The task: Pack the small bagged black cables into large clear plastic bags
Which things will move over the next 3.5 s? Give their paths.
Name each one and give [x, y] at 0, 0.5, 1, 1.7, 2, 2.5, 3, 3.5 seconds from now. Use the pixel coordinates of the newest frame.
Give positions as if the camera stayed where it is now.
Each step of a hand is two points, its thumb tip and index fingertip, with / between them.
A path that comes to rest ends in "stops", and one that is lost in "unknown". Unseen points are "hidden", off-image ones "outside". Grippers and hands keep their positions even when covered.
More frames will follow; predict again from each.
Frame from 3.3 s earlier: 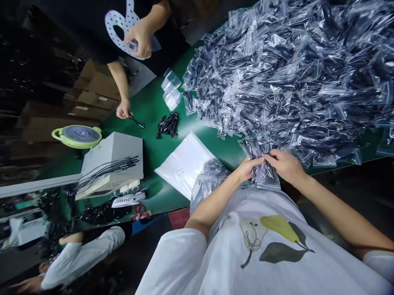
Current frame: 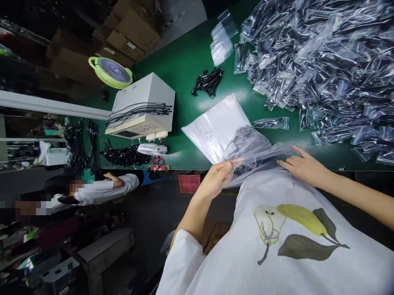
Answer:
large clear plastic bag of cable packets: [251, 155] [259, 163] [297, 159] stops
bunch of small bagged black cables: hidden hidden outside [364, 142] [376, 145] [388, 148] [378, 140] [358, 132]
left hand: [232, 163]/[243, 161] [272, 181]/[277, 178] outside [319, 140]/[334, 139] [350, 138]/[342, 137] [372, 138]/[373, 134] [378, 128]/[371, 126] [351, 131]/[348, 126]
right hand: [284, 174]/[278, 170] [287, 195]/[285, 195] outside [357, 154]/[386, 154] [373, 161]/[383, 160] [376, 170]/[363, 165] [366, 146]/[372, 149] [348, 141]/[362, 139]

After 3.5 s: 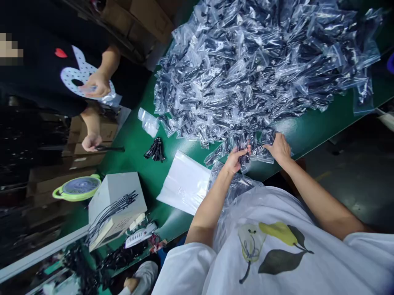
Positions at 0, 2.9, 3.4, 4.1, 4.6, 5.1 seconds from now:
large clear plastic bag of cable packets: [233, 187] [221, 199] [231, 190] stops
bunch of small bagged black cables: hidden [214, 174] [251, 144] [239, 147] [234, 149] [226, 154]
left hand: [249, 150]/[248, 144] [171, 259]/[179, 240] [242, 154]/[237, 146] [229, 158]/[228, 154] [223, 153]/[227, 155] [225, 159]/[226, 152]
right hand: [266, 145]/[275, 137] [221, 230]/[217, 224] [269, 141]/[276, 134] [254, 144]/[258, 144] [254, 145]/[251, 151] [240, 148]/[238, 153]

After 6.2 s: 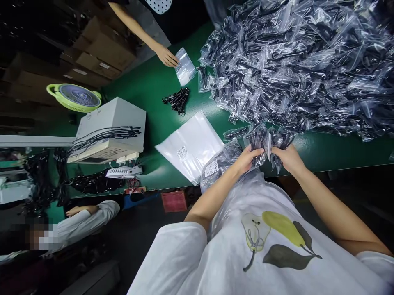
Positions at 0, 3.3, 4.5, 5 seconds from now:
large clear plastic bag of cable packets: [222, 166] [205, 177] [213, 176] [210, 173]
left hand: [266, 151]/[264, 146] [165, 199]/[162, 198] unknown
right hand: [267, 147]/[268, 144] [223, 175]/[228, 168] [229, 207]/[237, 214] [224, 193]/[232, 201]

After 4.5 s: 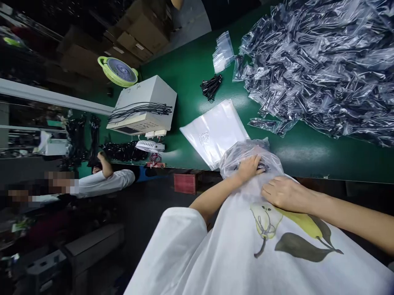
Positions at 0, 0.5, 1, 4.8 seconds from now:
right hand: [267, 189]/[273, 197] [265, 175]/[271, 183] [269, 193]/[277, 200] outside

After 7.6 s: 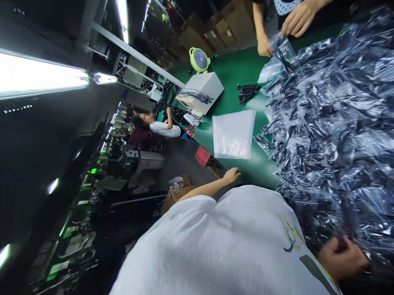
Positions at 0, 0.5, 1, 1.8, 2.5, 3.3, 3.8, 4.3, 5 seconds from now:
large empty clear plastic bag: [234, 134] [225, 134] [218, 136] [190, 131] [239, 138] stops
left hand: [242, 174]/[242, 173] [240, 147]/[239, 148] [230, 149]/[231, 150] [160, 125]/[166, 125] [225, 159]/[228, 156] [296, 220]/[298, 221] [289, 208]/[295, 211] [274, 192]/[285, 196] [278, 193]/[286, 190]

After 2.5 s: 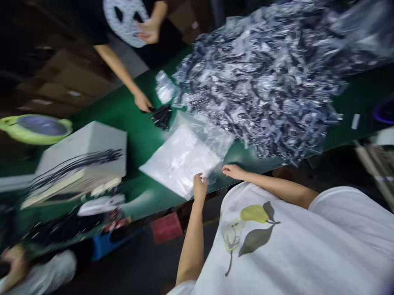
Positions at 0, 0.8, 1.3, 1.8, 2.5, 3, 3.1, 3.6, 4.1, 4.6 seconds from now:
bunch of small bagged black cables: hidden hidden hidden hidden [286, 140] [272, 143] [269, 143] [267, 148] [251, 148] [255, 157]
left hand: [205, 178]/[205, 173] [288, 151]/[288, 152] [280, 149]/[283, 148] [266, 147]/[273, 143] [269, 145]/[269, 139] [259, 146]/[261, 149] [260, 146]/[255, 145] [260, 143]/[263, 144] [254, 159]/[251, 149] [219, 146]/[215, 145]
right hand: [223, 171]/[226, 171] [299, 155]/[304, 151] [321, 138]/[326, 139] [325, 144]/[326, 144] [312, 124]/[316, 118] [283, 148]/[280, 142] [280, 144]/[279, 139] [276, 149]/[266, 152] unknown

